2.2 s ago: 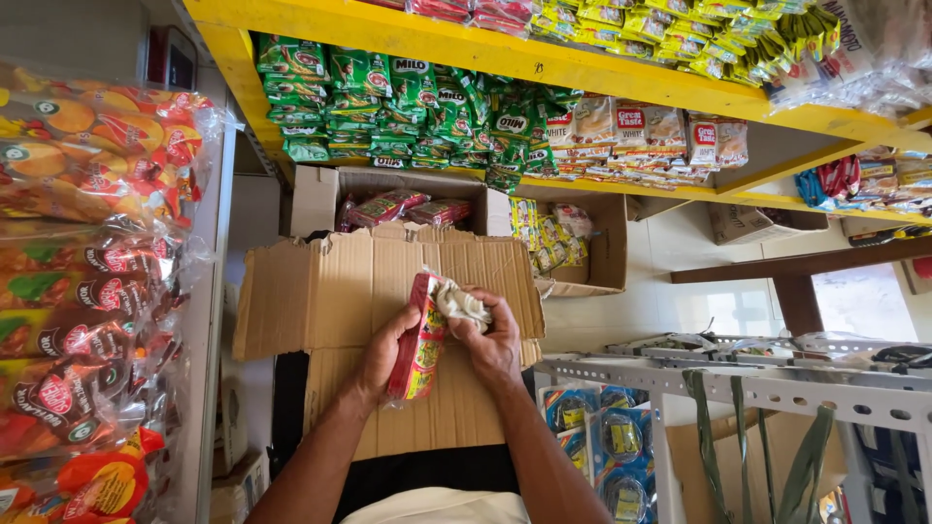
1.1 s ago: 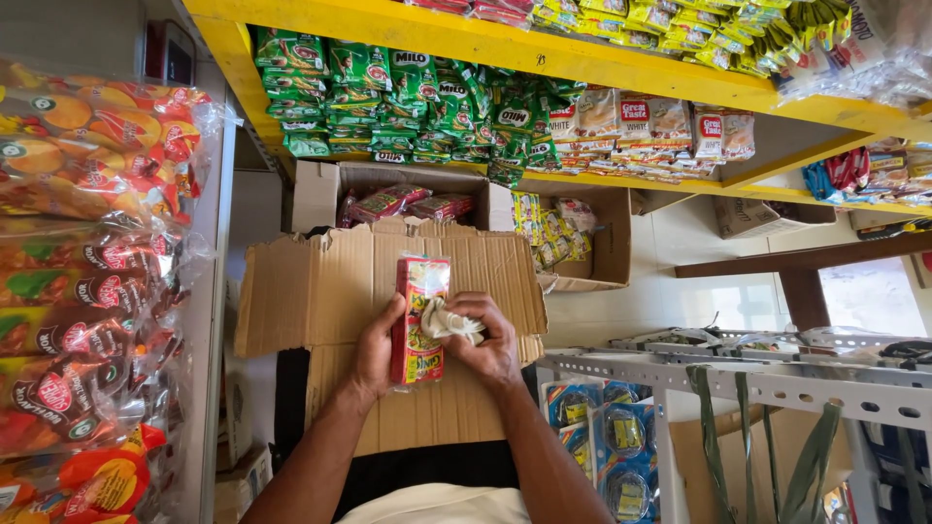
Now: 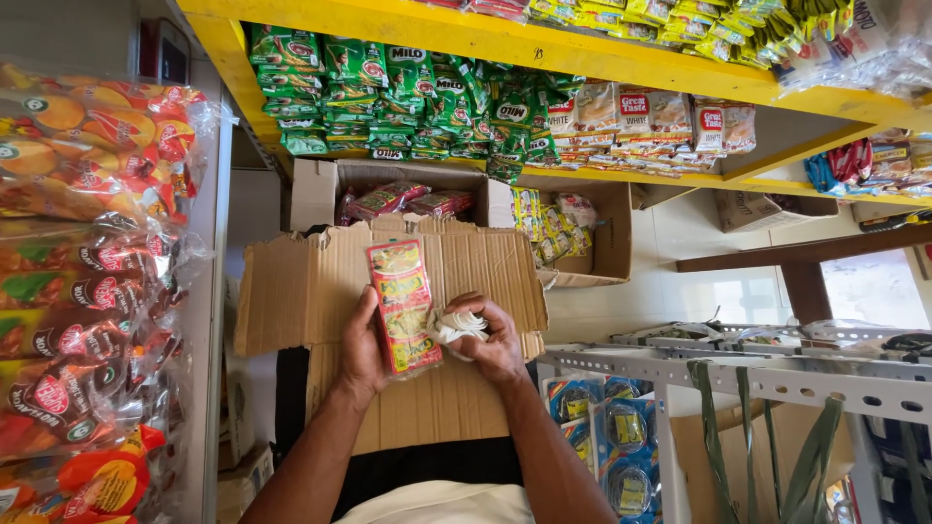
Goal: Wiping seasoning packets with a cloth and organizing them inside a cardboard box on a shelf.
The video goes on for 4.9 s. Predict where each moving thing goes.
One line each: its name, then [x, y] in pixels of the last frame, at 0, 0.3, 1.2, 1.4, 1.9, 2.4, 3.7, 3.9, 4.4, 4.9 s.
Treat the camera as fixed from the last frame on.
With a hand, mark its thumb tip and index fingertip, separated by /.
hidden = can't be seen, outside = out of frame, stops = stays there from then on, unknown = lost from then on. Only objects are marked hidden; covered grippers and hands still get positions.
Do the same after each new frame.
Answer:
red and yellow Ginisa seasoning pack: [403, 307] [412, 310] [402, 307] [425, 318] [410, 308] [413, 310] [421, 319] [426, 321] [409, 308] [428, 322]
crumpled white cloth: [459, 329] [473, 303] [471, 313] [480, 299] [464, 321] [463, 316] [475, 303] [475, 300] [460, 340] [475, 313]
left hand: [367, 290]/[399, 279] [378, 292]/[402, 280] [368, 290]/[401, 282] [396, 300]/[429, 292] [372, 290]/[400, 283] [382, 291]/[414, 283] [418, 303]/[423, 279] [421, 307]/[421, 277] [402, 298]/[404, 282] [431, 308]/[429, 279]
right hand: [447, 345]/[453, 318] [468, 306]/[477, 282] [468, 315]/[474, 288] [474, 299]/[487, 280] [460, 327]/[464, 301] [451, 320]/[461, 293] [477, 302]/[481, 280] [474, 301]/[480, 281] [457, 354]/[454, 327] [469, 308]/[480, 290]

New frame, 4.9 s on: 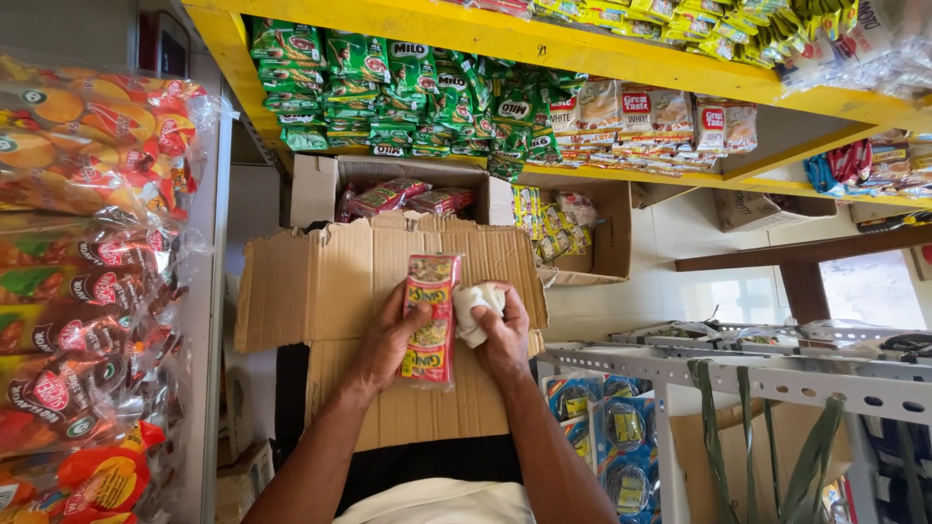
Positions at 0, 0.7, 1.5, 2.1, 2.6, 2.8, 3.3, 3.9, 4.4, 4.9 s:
red and yellow Ginisa seasoning pack: [430, 319] [412, 306] [415, 325] [428, 326] [413, 313] [406, 309] [421, 314] [408, 304] [393, 294] [375, 287]
crumpled white cloth: [476, 310] [461, 341] [445, 323] [477, 295] [438, 332] [434, 344] [458, 306] [439, 327] [442, 326] [438, 338]
left hand: [432, 305]/[430, 275] [407, 299]/[406, 272] [408, 299]/[430, 274] [409, 303]/[436, 299] [390, 290]/[417, 279] [378, 283]/[416, 277] [407, 298]/[425, 277] [398, 297]/[407, 275] [376, 287]/[391, 265] [341, 283]/[371, 256]
right hand: [471, 305]/[481, 287] [460, 356]/[453, 326] [433, 345]/[443, 315] [464, 302]/[483, 284] [430, 345]/[434, 319] [427, 355]/[428, 329] [444, 316]/[458, 290] [431, 341]/[433, 312] [429, 339]/[433, 308] [425, 348]/[427, 322]

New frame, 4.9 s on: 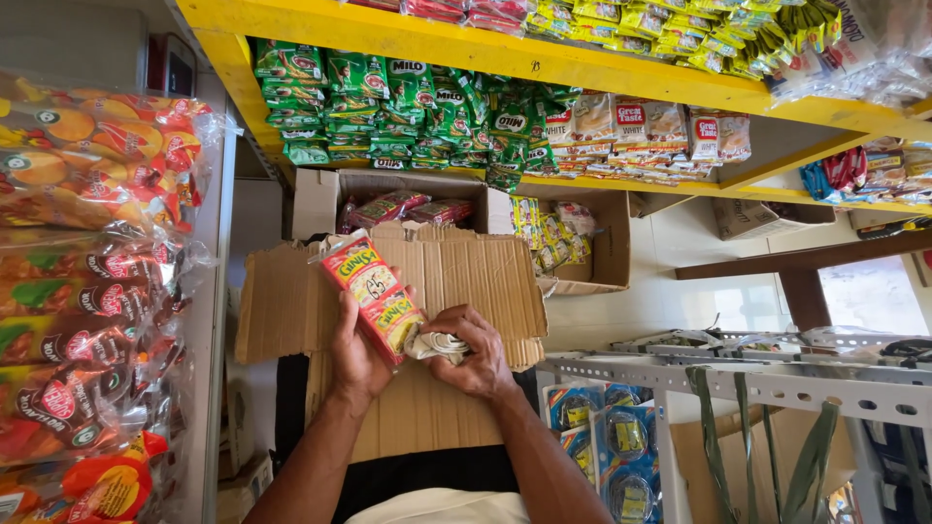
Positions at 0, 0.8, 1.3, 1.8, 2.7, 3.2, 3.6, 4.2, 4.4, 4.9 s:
red and yellow Ginisa seasoning pack: [373, 297] [374, 298] [399, 309] [429, 333] [394, 311] [426, 329] [416, 322] [431, 333] [428, 329] [397, 311]
crumpled white cloth: [435, 346] [434, 349] [457, 333] [481, 309] [455, 344] [474, 314] [464, 325] [483, 308] [477, 313] [457, 344]
left hand: [339, 293]/[369, 267] [335, 293]/[367, 268] [393, 303]/[401, 295] [442, 337]/[439, 309] [392, 307]/[395, 300] [436, 324]/[434, 302] [424, 313]/[422, 304] [445, 340]/[441, 306] [438, 330]/[436, 304] [390, 301]/[394, 292]
right hand: [422, 357]/[424, 330] [423, 361]/[424, 335] [442, 346]/[447, 318] [471, 306]/[479, 289] [440, 358]/[440, 329] [463, 311]/[471, 292] [446, 333]/[452, 308] [476, 304]/[484, 288] [466, 310]/[472, 292] [449, 362]/[446, 336]

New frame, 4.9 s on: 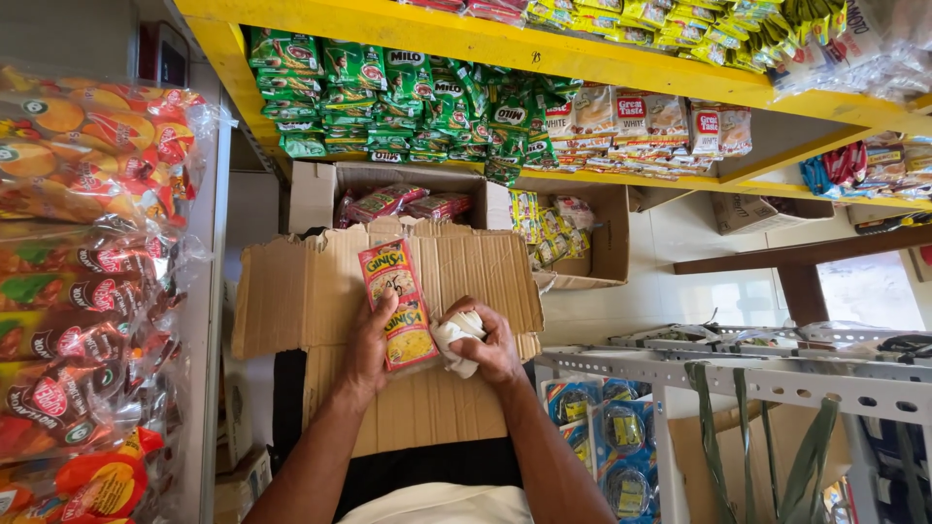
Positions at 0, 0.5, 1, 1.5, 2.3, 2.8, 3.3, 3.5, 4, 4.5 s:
red and yellow Ginisa seasoning pack: [398, 306] [430, 327] [407, 311] [403, 308] [434, 335] [409, 317] [407, 304] [412, 298] [428, 322] [422, 325]
crumpled white cloth: [457, 339] [481, 308] [458, 329] [460, 327] [479, 304] [448, 336] [463, 318] [467, 316] [464, 312] [434, 317]
left hand: [391, 295]/[395, 286] [435, 319]/[437, 301] [405, 301]/[408, 293] [395, 301]/[401, 286] [445, 332]/[451, 311] [403, 297]/[424, 294] [385, 300]/[400, 283] [369, 291]/[401, 273] [418, 310]/[446, 279] [408, 305]/[436, 301]
right hand: [450, 358]/[446, 331] [472, 299]/[479, 285] [445, 348]/[447, 321] [456, 338]/[450, 312] [472, 297]/[475, 283] [433, 349]/[435, 322] [463, 320]/[458, 297] [463, 320]/[459, 296] [452, 320]/[454, 298] [429, 328]/[429, 300]

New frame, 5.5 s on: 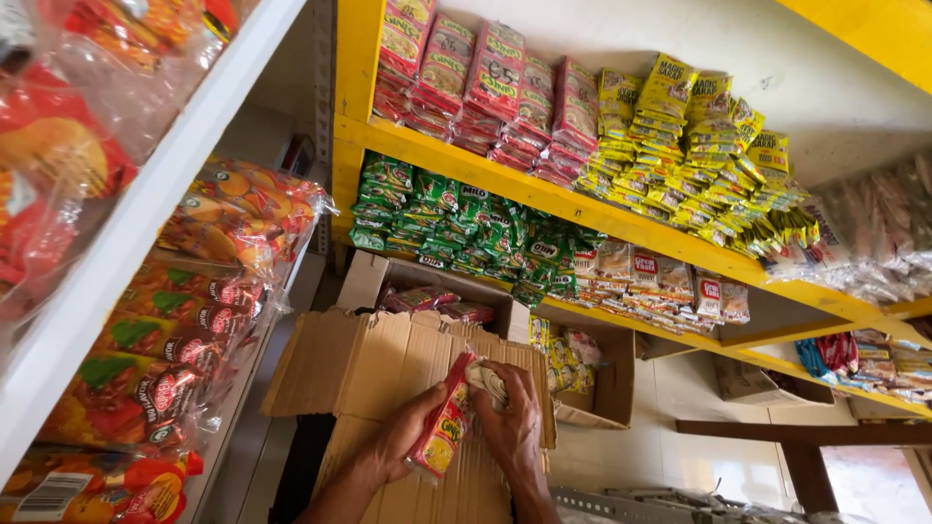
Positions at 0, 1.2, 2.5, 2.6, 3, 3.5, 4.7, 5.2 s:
crumpled white cloth: [486, 383] [470, 392] [493, 396] [482, 406] [461, 443] [496, 397] [495, 407] [481, 407]
left hand: [441, 388]/[466, 399] [436, 384]/[459, 393] [436, 384]/[461, 391] [432, 381]/[459, 389] [426, 377]/[458, 386] [444, 391]/[469, 400] [436, 385]/[467, 377] [447, 397]/[453, 371]
right hand: [479, 392]/[486, 366] [460, 398]/[471, 378] [485, 405]/[495, 378] [468, 415]/[482, 388] [451, 457]/[458, 426] [484, 399]/[496, 381] [484, 415]/[493, 387] [475, 412]/[479, 387]

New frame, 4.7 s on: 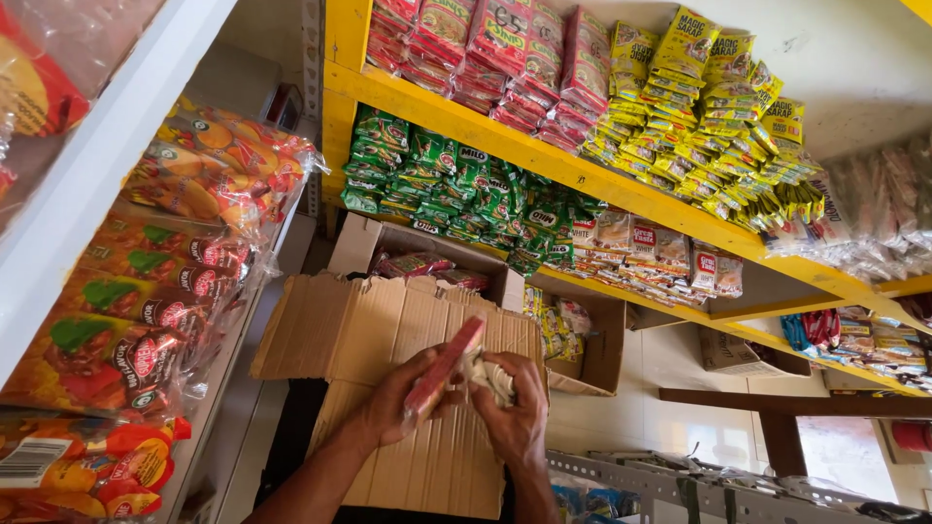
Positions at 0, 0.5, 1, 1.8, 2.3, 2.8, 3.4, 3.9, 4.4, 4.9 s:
crumpled white cloth: [489, 378] [474, 378] [466, 409] [469, 400] [496, 383] [482, 368] [459, 389] [478, 359] [460, 401] [497, 356]
left hand: [429, 355]/[461, 347] [439, 367]/[446, 341] [441, 365]/[449, 341] [429, 372]/[440, 335] [439, 386]/[452, 337] [426, 348]/[462, 359] [438, 358]/[459, 327] [442, 362]/[466, 335] [429, 349]/[449, 349] [449, 363]/[463, 352]
right hand: [477, 386]/[487, 358] [469, 383]/[473, 358] [460, 422]/[460, 389] [455, 408]/[459, 383] [481, 387]/[489, 363] [468, 375]/[482, 354] [452, 397]/[456, 373] [467, 367]/[478, 341] [450, 414]/[452, 387] [482, 358]/[496, 340]

